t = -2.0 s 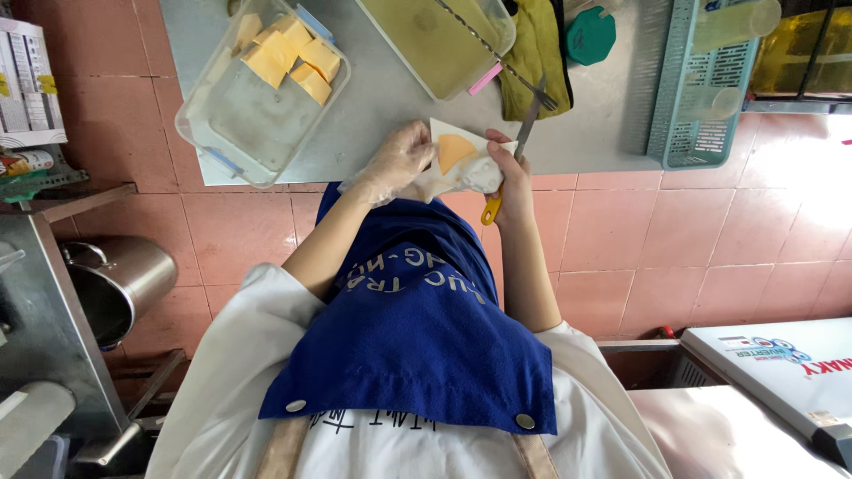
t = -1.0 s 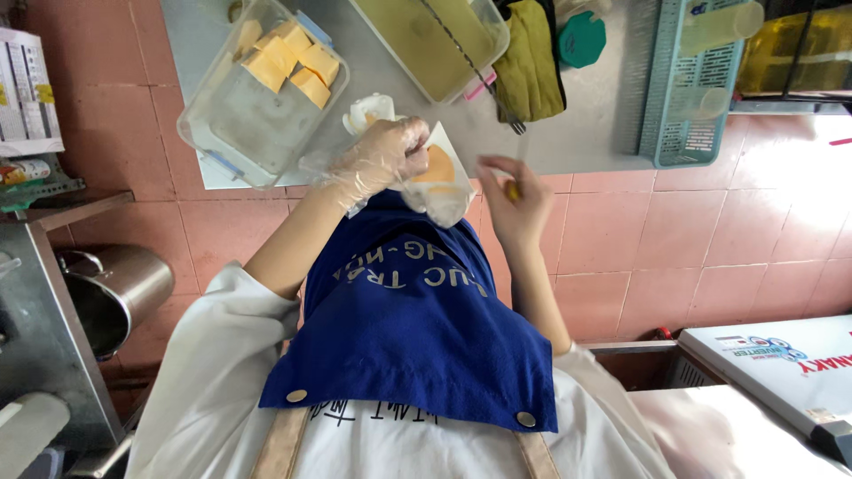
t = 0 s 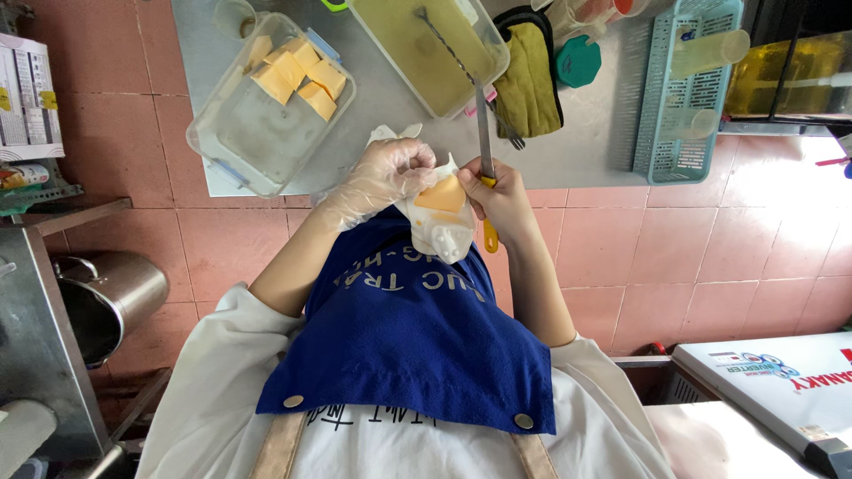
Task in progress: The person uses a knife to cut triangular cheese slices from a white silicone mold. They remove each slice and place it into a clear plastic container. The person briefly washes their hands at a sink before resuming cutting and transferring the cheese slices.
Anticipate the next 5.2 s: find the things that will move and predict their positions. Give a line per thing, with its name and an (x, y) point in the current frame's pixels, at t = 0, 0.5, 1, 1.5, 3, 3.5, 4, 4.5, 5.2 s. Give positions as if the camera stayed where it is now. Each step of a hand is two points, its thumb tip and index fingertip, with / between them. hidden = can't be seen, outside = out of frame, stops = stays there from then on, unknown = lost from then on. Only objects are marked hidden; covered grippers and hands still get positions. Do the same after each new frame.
yellow-handled knife: (486, 162) (460, 203) (449, 210) (531, 206) (521, 128) (520, 140) (615, 57) stops
white silicone mold: (431, 200) (401, 247) (396, 264) (414, 183) (462, 67) (453, 64) (469, 36) (474, 50) (487, 42)
triangular cheese wedge: (442, 194) (412, 246) (396, 248) (395, 175) (469, 94) (453, 70) (473, 54) (470, 77) (485, 63)
left hand: (433, 175)/(428, 175) (399, 231)/(401, 223) (388, 240)/(382, 236) (384, 193)/(384, 189) (458, 76)/(457, 61) (438, 50)/(440, 53) (449, 29)/(462, 34) (452, 48)/(452, 42) (457, 31)/(466, 40)
right hand: (460, 170)/(462, 180) (433, 223)/(432, 231) (425, 227)/(419, 231) (490, 203)/(497, 198) (500, 98)/(493, 102) (532, 101)/(516, 102) (628, 17)/outside (508, 78)/(497, 79) (519, 73)/(513, 68)

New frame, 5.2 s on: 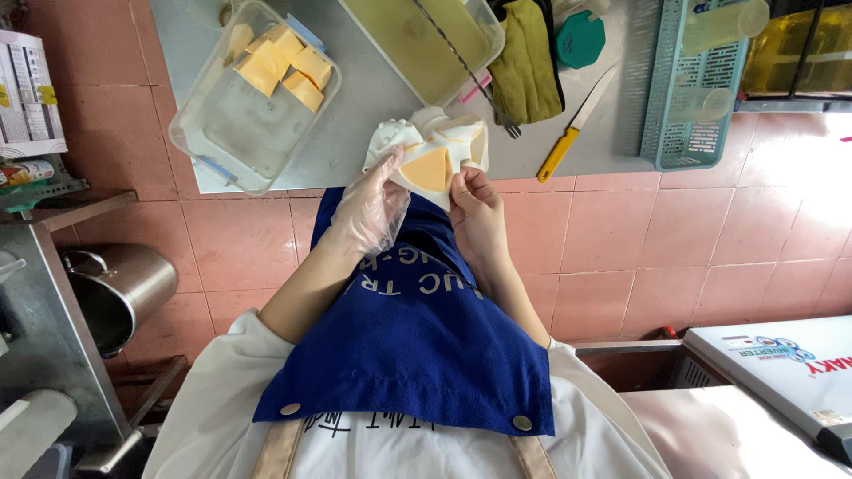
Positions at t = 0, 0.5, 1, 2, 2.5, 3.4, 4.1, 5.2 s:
white silicone mold: (427, 152) (432, 142) (438, 142) (442, 123) (444, 111) (411, 101) (387, 136) (364, 175)
triangular cheese wedge: (427, 170) (435, 161) (436, 162) (446, 149) (449, 146) (403, 145) (361, 186) (210, 149)
left hand: (395, 152)/(409, 147) (398, 145)/(419, 135) (401, 147)/(423, 136) (411, 139)/(431, 129) (413, 125)/(438, 113) (378, 109)/(403, 103) (351, 158)/(383, 161) (186, 102)/(214, 103)
right hand: (461, 176)/(455, 171) (475, 166)/(461, 164) (480, 163)/(462, 161) (482, 149)/(462, 140) (486, 141)/(468, 136) (446, 126)/(431, 119) (406, 158)/(399, 153) (407, 192)/(391, 186)

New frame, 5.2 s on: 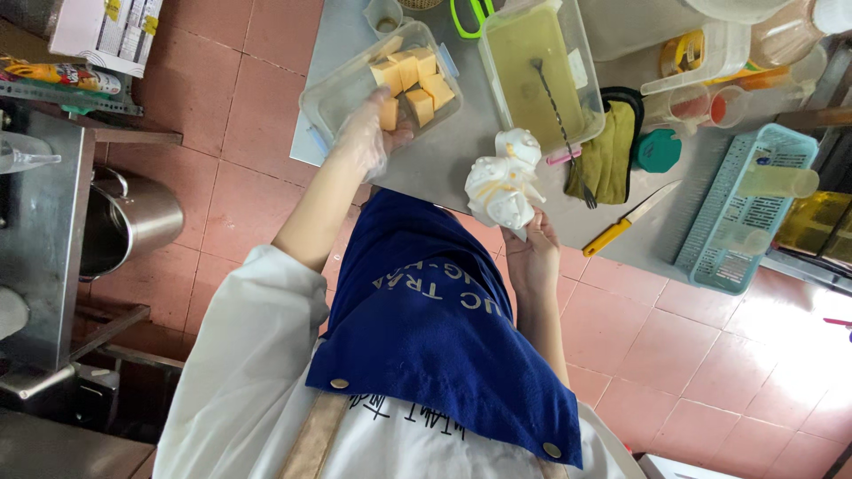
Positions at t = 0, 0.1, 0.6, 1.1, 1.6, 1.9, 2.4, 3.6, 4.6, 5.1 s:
white silicone mold: (505, 184) (506, 183) (501, 189) (491, 198) (490, 204) (489, 204) (456, 235) (80, 382) (55, 459) (64, 438)
triangular cheese wedge: (389, 114) (395, 114) (394, 131) (388, 144) (375, 144) (388, 139) (380, 141) hidden hidden hidden
left hand: (397, 68)/(407, 78) (391, 59)/(407, 75) (383, 81)/(377, 120) (381, 143)/(392, 125) (379, 146)/(380, 127) (400, 142)/(388, 114) (386, 204)/(387, 209) outside outside outside
right hand: (541, 211)/(525, 201) (541, 212)/(524, 204) (534, 219)/(518, 210) (517, 230)/(500, 218) (512, 237)/(497, 224) (509, 237)/(495, 224) (502, 257)/(479, 248) outside/(2, 343) outside outside

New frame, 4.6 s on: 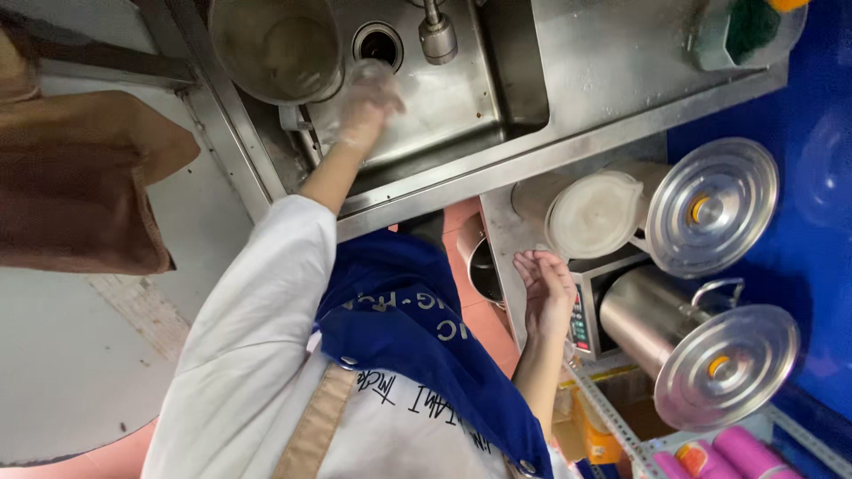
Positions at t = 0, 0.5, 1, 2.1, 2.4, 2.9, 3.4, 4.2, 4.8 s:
white silicone mold: (373, 82) (381, 124) (438, 85) (438, 85) (438, 85) (438, 85) hidden hidden hidden
left hand: (404, 91)/(412, 103) (421, 124)/(418, 90) (292, 145)/(373, 111) outside (402, 38)/(414, 30) (280, 251)/(303, 262) (127, 440)/(162, 434) outside outside
right hand: (544, 260)/(537, 254) (584, 174)/(574, 171) (509, 122)/(501, 121) outside outside (340, 213)/(342, 205) (107, 362)/(112, 361) outside outside

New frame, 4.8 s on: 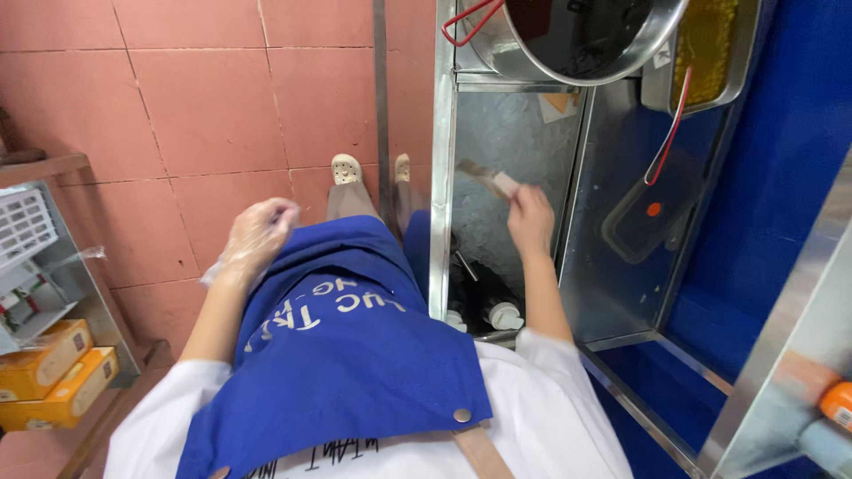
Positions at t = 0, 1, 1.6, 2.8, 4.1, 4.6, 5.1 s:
white silicone mold filled with cheese triangles: (490, 180) outside outside outside outside outside outside
left hand: (292, 212)/(293, 208) outside outside outside outside outside outside
right hand: (511, 190)/(514, 189) outside outside outside outside outside outside

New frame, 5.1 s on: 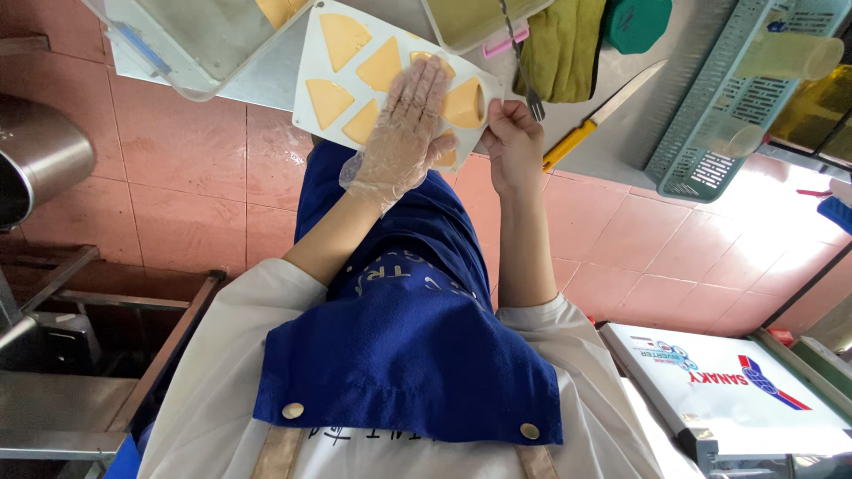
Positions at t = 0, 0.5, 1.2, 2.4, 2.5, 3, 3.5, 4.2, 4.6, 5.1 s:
yellow-handled knife: (596, 120) (596, 120) (596, 120) (488, 212) (478, 209) (471, 215) (467, 214) (477, 204) (480, 203) (491, 188)
left hand: (459, 143)/(440, 66) (464, 141)/(439, 61) (462, 138)/(443, 63) (450, 165)/(449, 145) (452, 170)/(453, 154) (453, 176)/(452, 146) (453, 176)/(455, 145) (452, 170)/(446, 138) (445, 172)/(444, 136) (433, 163)/(435, 145)
right hand: (496, 90)/(489, 96) (506, 88)/(491, 91) (499, 84)/(491, 87) (491, 236)/(501, 205) (484, 235)/(492, 197) (483, 237)/(483, 202) (480, 237)/(479, 202) (485, 223)/(491, 189) (491, 215)/(485, 185) (508, 200)/(496, 175)

